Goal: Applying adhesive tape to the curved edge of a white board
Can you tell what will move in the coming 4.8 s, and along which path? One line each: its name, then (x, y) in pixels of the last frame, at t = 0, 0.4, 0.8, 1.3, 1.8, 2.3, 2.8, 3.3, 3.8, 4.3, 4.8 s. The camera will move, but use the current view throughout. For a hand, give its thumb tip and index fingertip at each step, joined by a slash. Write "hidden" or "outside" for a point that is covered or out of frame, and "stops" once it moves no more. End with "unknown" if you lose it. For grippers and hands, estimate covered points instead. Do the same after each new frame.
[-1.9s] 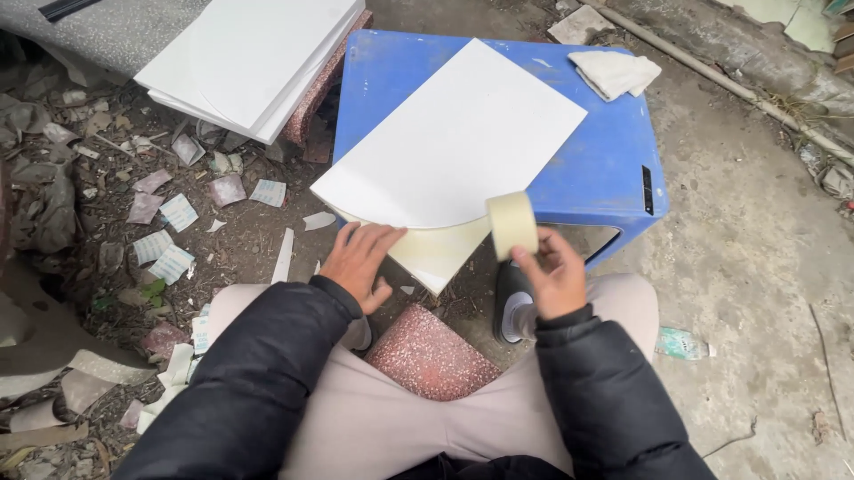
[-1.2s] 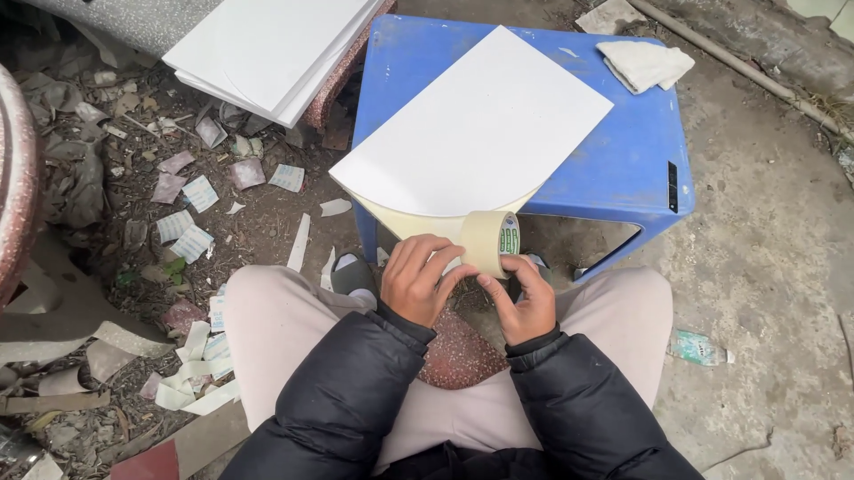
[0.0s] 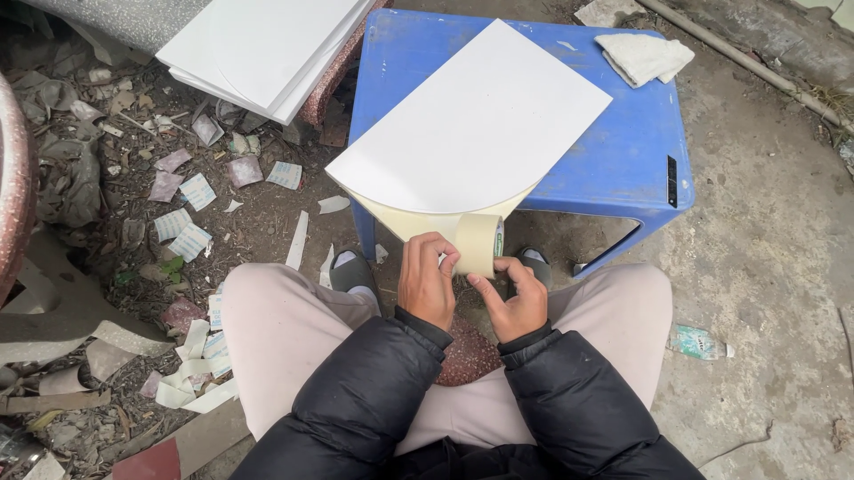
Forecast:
roll of masking tape: (479, 245) (483, 250) (482, 260) (489, 263) (490, 264) (491, 255) (484, 261) (480, 264) (496, 288) (498, 286) (496, 278)
left hand: (453, 254)/(452, 256) (465, 260)/(456, 260) (458, 261)/(453, 255) (460, 257)/(458, 262) (467, 256)/(450, 245) (473, 258)/(469, 254) (460, 260)/(464, 267) (467, 259)/(454, 259) (430, 254)/(411, 244) (439, 266)/(422, 256) (466, 285)/(450, 264)
right hand: (476, 274)/(491, 270) (472, 275)/(488, 276) (466, 274)/(482, 277) (468, 278)/(480, 278) (473, 272)/(483, 276) (471, 278)/(482, 274) (471, 276)/(479, 273) (465, 276)/(477, 275) (473, 276)/(502, 287) (492, 277)/(488, 275) (490, 279)/(491, 277)

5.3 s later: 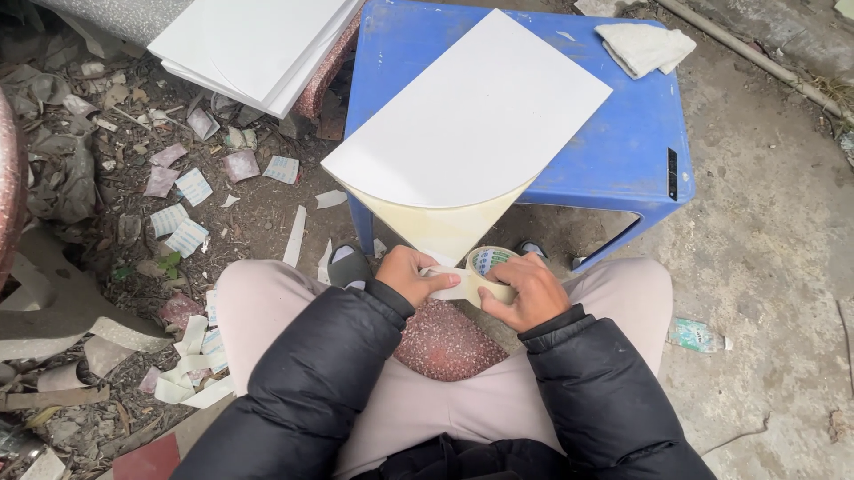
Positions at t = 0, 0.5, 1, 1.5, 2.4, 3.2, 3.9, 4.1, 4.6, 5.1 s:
roll of masking tape: (492, 276) (502, 289) (496, 299) (568, 198) (607, 155) stops
strip of masking tape: (448, 283) (458, 282) (463, 280) (319, 225) (446, 272) (435, 246) (437, 246) (437, 247) (445, 244) (430, 244)
left hand: (461, 276)/(448, 275) (453, 264)/(445, 267) (448, 265)/(446, 266) (288, 226)/(292, 222) (431, 277)/(426, 252) (417, 214)/(420, 211) (421, 215)/(420, 195) (418, 215)/(402, 186) (442, 254)/(432, 238) (439, 270)/(435, 244)
right hand: (479, 285)/(487, 282) (488, 278)/(496, 280) (492, 260)/(490, 279) (568, 199)/(573, 202) (463, 274)/(470, 270) (466, 256)/(474, 260) (464, 256)/(471, 260) (464, 255)/(471, 261) (467, 230)/(474, 230) (436, 210)/(444, 208)

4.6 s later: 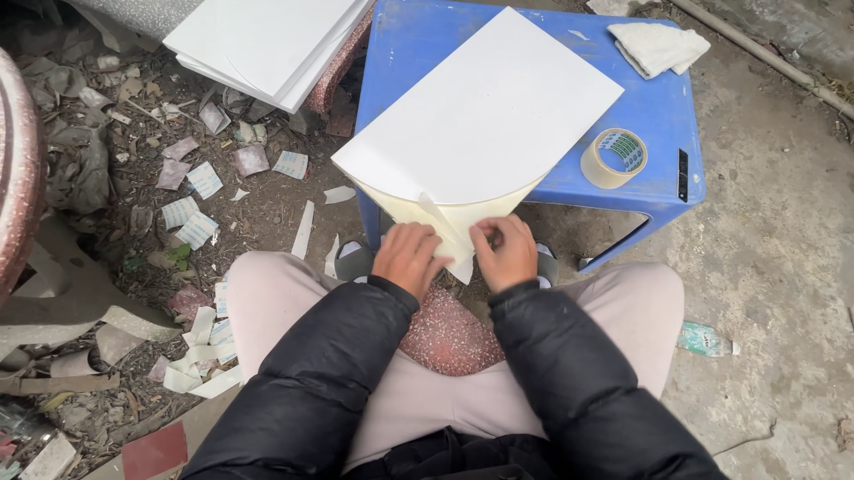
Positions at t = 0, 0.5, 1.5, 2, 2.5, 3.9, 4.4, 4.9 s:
thin scrap of masking tape: hidden (437, 197) (531, 247) (517, 232) stops
left hand: (447, 253)/(438, 237) (444, 269)/(441, 243) (449, 281)/(465, 263) (464, 280)/(470, 262) (429, 236)/(429, 225) (420, 241)/(420, 215) (450, 268)/(449, 214) (472, 271)/(465, 236)
right hand: (473, 230)/(480, 230) (443, 209)/(451, 207) (528, 253)/(543, 255) (488, 240)/(482, 248) (470, 249)/(464, 251) (445, 264)/(445, 248) (459, 256)/(508, 223) (475, 251)/(462, 263)

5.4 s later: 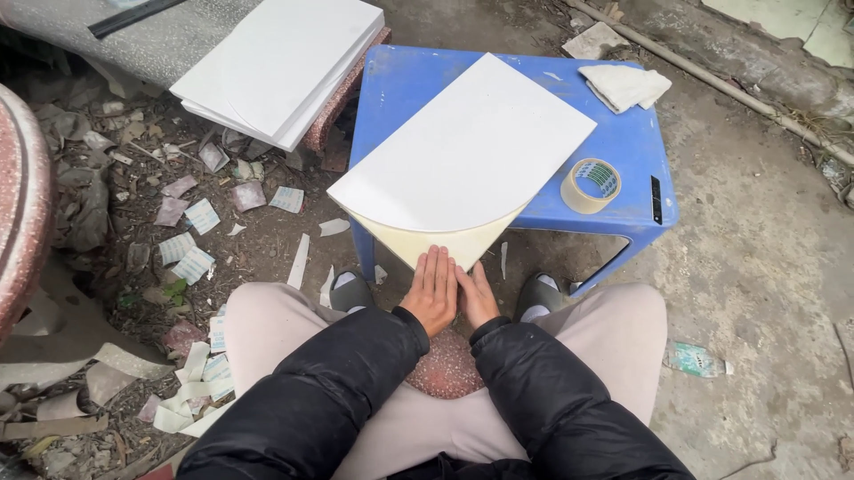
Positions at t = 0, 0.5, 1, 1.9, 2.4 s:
left hand: (457, 287)/(456, 261) (453, 286)/(457, 261) (452, 283)/(459, 260) (436, 273)/(465, 242) (410, 267)/(439, 246)
right hand: (462, 262)/(467, 249) (467, 261)/(459, 252) (470, 263)/(464, 266) (474, 257)/(448, 259) (476, 257)/(455, 261)

